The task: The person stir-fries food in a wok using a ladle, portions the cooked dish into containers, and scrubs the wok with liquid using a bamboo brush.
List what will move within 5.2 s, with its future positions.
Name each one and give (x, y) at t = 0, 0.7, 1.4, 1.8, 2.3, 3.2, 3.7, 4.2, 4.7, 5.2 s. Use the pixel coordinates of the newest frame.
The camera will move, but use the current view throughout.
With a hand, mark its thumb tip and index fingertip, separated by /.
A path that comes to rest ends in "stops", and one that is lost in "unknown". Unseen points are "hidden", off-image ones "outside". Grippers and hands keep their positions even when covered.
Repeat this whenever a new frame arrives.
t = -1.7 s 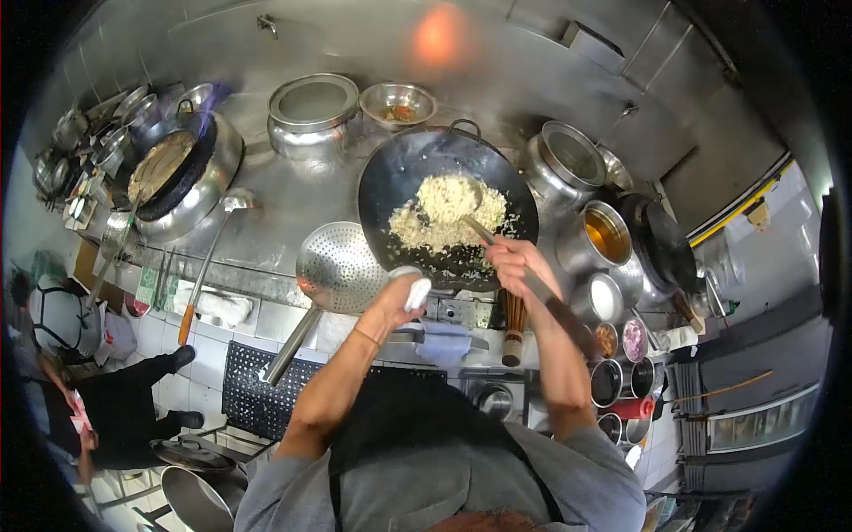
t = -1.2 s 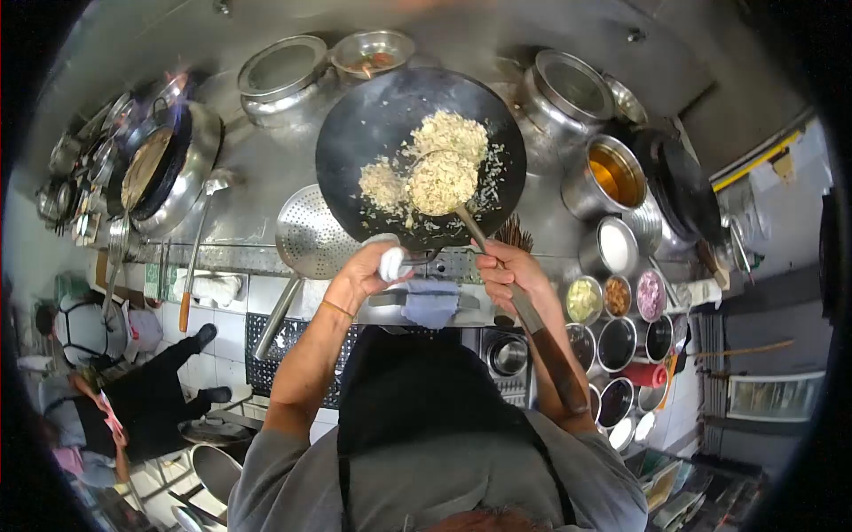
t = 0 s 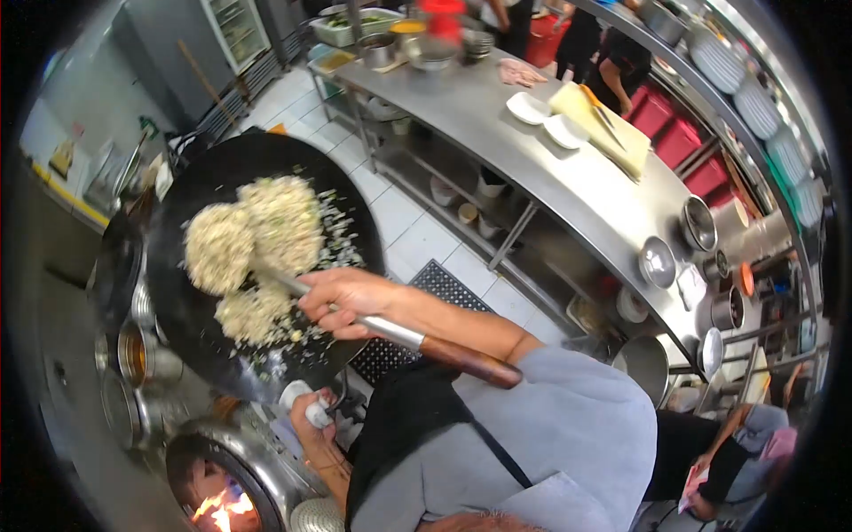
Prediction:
black wok: (264, 263) (472, 191) (454, 184) (443, 139) (438, 199) (431, 221) (424, 208) (450, 169) (442, 159) (439, 165)
steel ladle with dark wooden handle: (319, 295) (578, 154) (597, 139) (557, 196) (532, 225) (481, 262) (487, 268) (542, 173) (557, 132) (551, 146)
white cloth: (310, 407) (437, 287) (422, 274) (420, 210) (408, 280) (393, 309) (384, 300) (410, 251) (424, 241) (433, 243)
left hand: (309, 394)/(310, 394) (444, 276)/(447, 279) (428, 264)/(428, 268) (410, 229)/(417, 235) (414, 269)/(415, 273) (400, 299)/(400, 299) (390, 291)/(391, 292) (416, 242)/(415, 243) (430, 233)/(431, 237) (434, 233)/(435, 238)
right hand: (305, 306)/(301, 298) (569, 153)/(571, 151) (589, 167)/(598, 148) (545, 217)/(554, 201) (531, 227)/(535, 232) (482, 279)/(477, 273) (491, 270)/(480, 267) (545, 169)/(535, 170) (551, 125)/(551, 128) (553, 159)/(556, 141)

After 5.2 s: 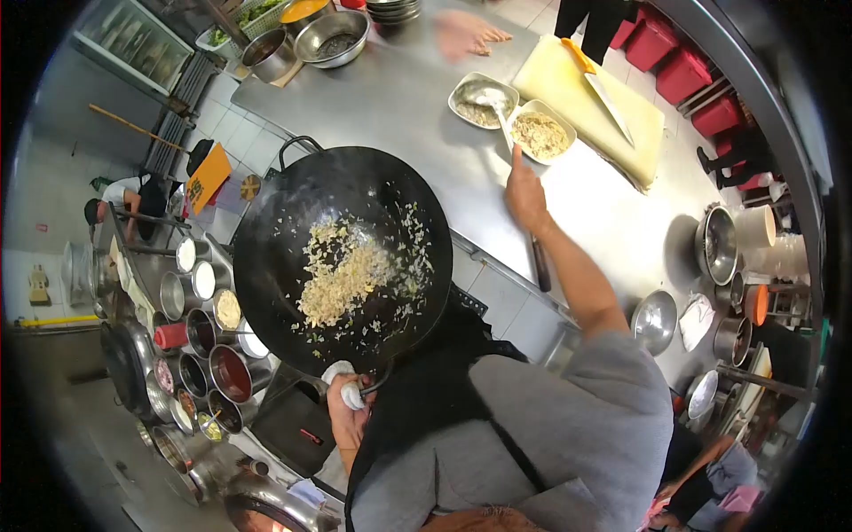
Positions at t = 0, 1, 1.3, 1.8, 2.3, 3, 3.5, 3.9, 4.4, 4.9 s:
black wok: (342, 261) (307, 254) (301, 259) (321, 287) (330, 271) (330, 279) (320, 278) (266, 200) (296, 255) (320, 280)
steel ladle with dark wooden handle: (514, 157) (432, 285) (368, 254) (376, 317) (490, 173) (509, 146) (467, 180) (384, 271) (380, 238) (356, 295)
white cloth: (347, 387) (318, 353) (328, 354) (326, 375) (329, 368) (334, 376) (323, 372) (276, 284) (319, 338) (332, 373)
left hand: (348, 374)/(350, 377) (315, 327)/(318, 334) (326, 342)/(328, 349) (328, 363)/(327, 369) (333, 358)/(333, 361) (337, 363)/(338, 365) (324, 361)/(326, 366) (280, 283)/(286, 290) (315, 323)/(323, 331) (335, 363)/(335, 368)
right hand: (519, 178)/(522, 147) (423, 307)/(429, 270) (353, 247)/(359, 249) (369, 307)/(368, 313) (475, 163)/(482, 173) (500, 145)/(504, 134) (468, 234)/(479, 191) (386, 312)/(393, 269) (366, 223)/(372, 240) (353, 290)/(358, 302)

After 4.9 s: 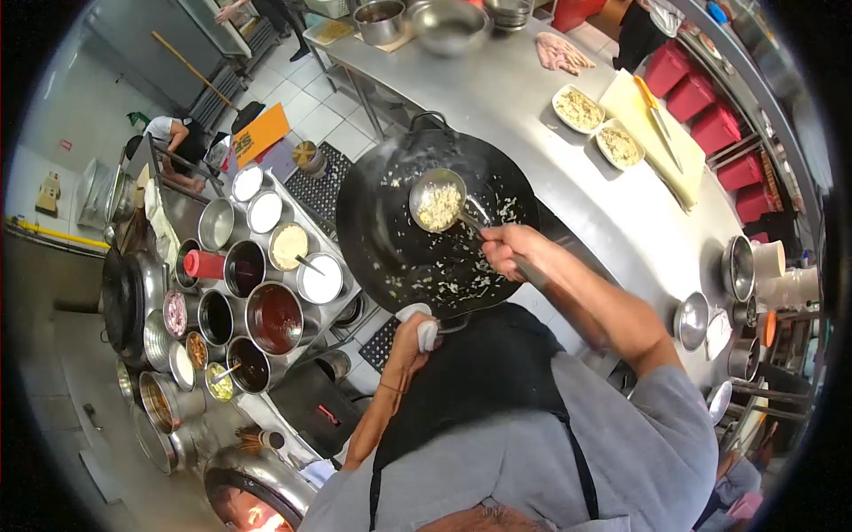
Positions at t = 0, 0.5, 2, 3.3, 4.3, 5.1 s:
black wok: (437, 223) (415, 232) (373, 289) (275, 515) (258, 505) (258, 505)
steel ladle with dark wooden handle: (490, 237) (622, 209) (661, 189) (271, 499) (218, 475) (218, 475)
white cloth: (423, 327) (424, 324) (410, 443) (319, 529) outside outside
left hand: (429, 316)/(428, 321) (420, 315)/(419, 320) (395, 427)/(406, 428) (319, 530)/(318, 519) (329, 521)/(332, 514) (354, 499)/(348, 509)
right hand: (484, 233)/(493, 242) (614, 210)/(612, 204) (642, 192)/(648, 177) (268, 476)/(289, 484) (316, 394)/(319, 389) (250, 437)/(251, 436)

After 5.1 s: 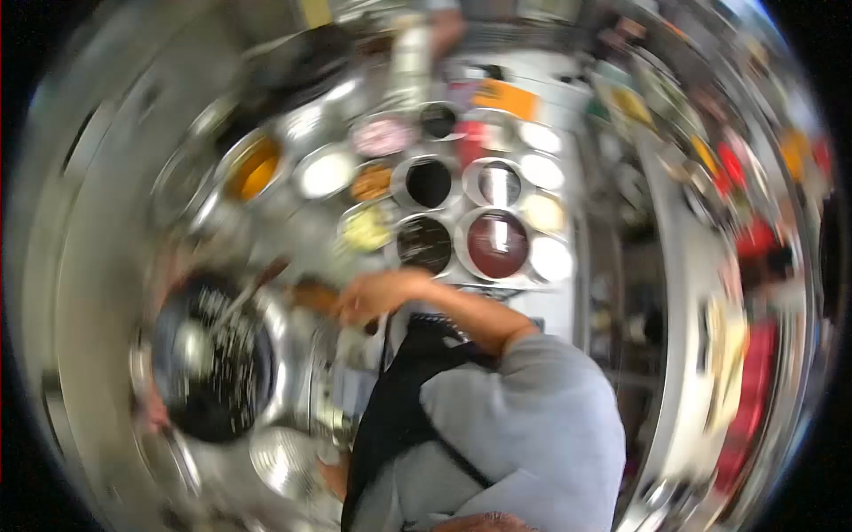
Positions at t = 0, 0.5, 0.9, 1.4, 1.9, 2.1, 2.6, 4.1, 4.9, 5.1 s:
steel ladle with dark wooden handle: (233, 307) (222, 329) (199, 387) (174, 463) (138, 428) (145, 403) (207, 338) (148, 292) (234, 447) (247, 454)
white cloth: (358, 506) (366, 509) (342, 468) (340, 479) (338, 477) (323, 489) stops
bamboo wok brush: (324, 298) (324, 298) (324, 298) (324, 298) (324, 298) (324, 298) (324, 298) (324, 298) (326, 314) (232, 308)
left hand: (340, 445)/(316, 445) (371, 493)/(363, 504) (346, 453)/(336, 464) (350, 446)/(334, 459) (358, 451)/(333, 464) (316, 452)/(287, 464) (251, 388)/(262, 398) (248, 401)/(237, 398) (236, 435)/(241, 428) (248, 443)/(248, 436)
right hand: (350, 321)/(342, 318) (233, 249)/(251, 262) (209, 355)/(215, 361) (183, 463)/(185, 461) (128, 409)/(143, 422) (135, 377)/(148, 387) (275, 320)/(251, 307) (163, 232)/(169, 256) (339, 315)/(336, 306) (264, 323)/(259, 311)

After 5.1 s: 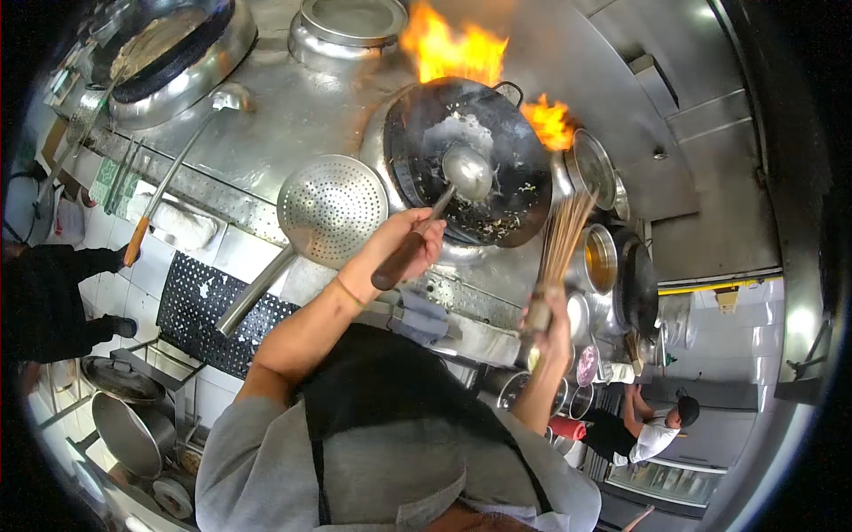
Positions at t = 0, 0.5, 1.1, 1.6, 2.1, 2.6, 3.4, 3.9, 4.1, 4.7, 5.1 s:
steel ladle with dark wooden handle: (434, 215) (436, 220) (441, 227) (447, 226) (421, 203) (401, 201) (403, 195) (440, 208) (468, 223) (517, 335) (521, 317)
bamboo wok brush: (556, 259) (482, 184) (483, 188) (508, 184) (458, 209) (497, 196) (560, 218) (530, 245) (568, 298) (566, 294) (490, 191)
left hand: (431, 212)/(446, 222) (428, 222)/(445, 232) (435, 227)/(451, 239) (438, 224)/(457, 235) (372, 242)/(373, 224) (341, 224)/(357, 198) (344, 237)/(356, 229) (426, 223)/(426, 233) (442, 264)/(440, 249) (505, 356)/(503, 347) (460, 332)/(461, 310)
right hand: (543, 293)/(541, 279) (508, 213)/(515, 191) (502, 226)/(511, 208) (514, 228)/(522, 206) (491, 259)/(503, 225) (520, 234)/(530, 209) (554, 256)/(568, 243) (519, 279)/(522, 273) (538, 322)/(539, 311) (557, 330)/(556, 320) (520, 240)/(522, 213)

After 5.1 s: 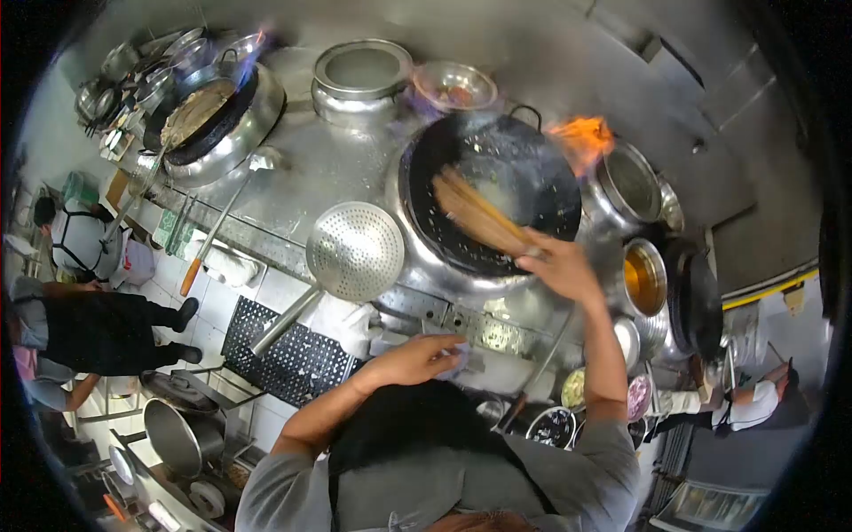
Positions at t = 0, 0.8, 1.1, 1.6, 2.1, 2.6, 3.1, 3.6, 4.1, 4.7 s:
white cloth: (357, 330) (357, 330) (357, 330) (357, 330) (361, 323) (368, 325) (360, 323) (322, 328) (271, 336) (266, 328)
bamboo wok brush: (486, 218) (461, 191) (452, 188) (479, 197) (540, 248) (580, 190) (535, 202) (524, 168) (454, 170) (597, 101)
left hand: (458, 362)/(464, 341) (313, 282)/(321, 270) (313, 290)/(319, 277) (342, 327)/(346, 312) (357, 334)/(353, 317) (374, 342)/(359, 313) (361, 340)/(356, 314) (310, 328)/(322, 305) (244, 332)/(277, 307) (241, 325)/(295, 284)
right hand: (523, 265)/(526, 237) (470, 211)/(484, 196) (465, 213)/(478, 200) (484, 214)/(497, 209) (557, 268)/(563, 248) (592, 227)/(596, 209) (563, 233)/(561, 209) (522, 202)/(534, 180) (468, 205)/(477, 196) (599, 138)/(616, 121)

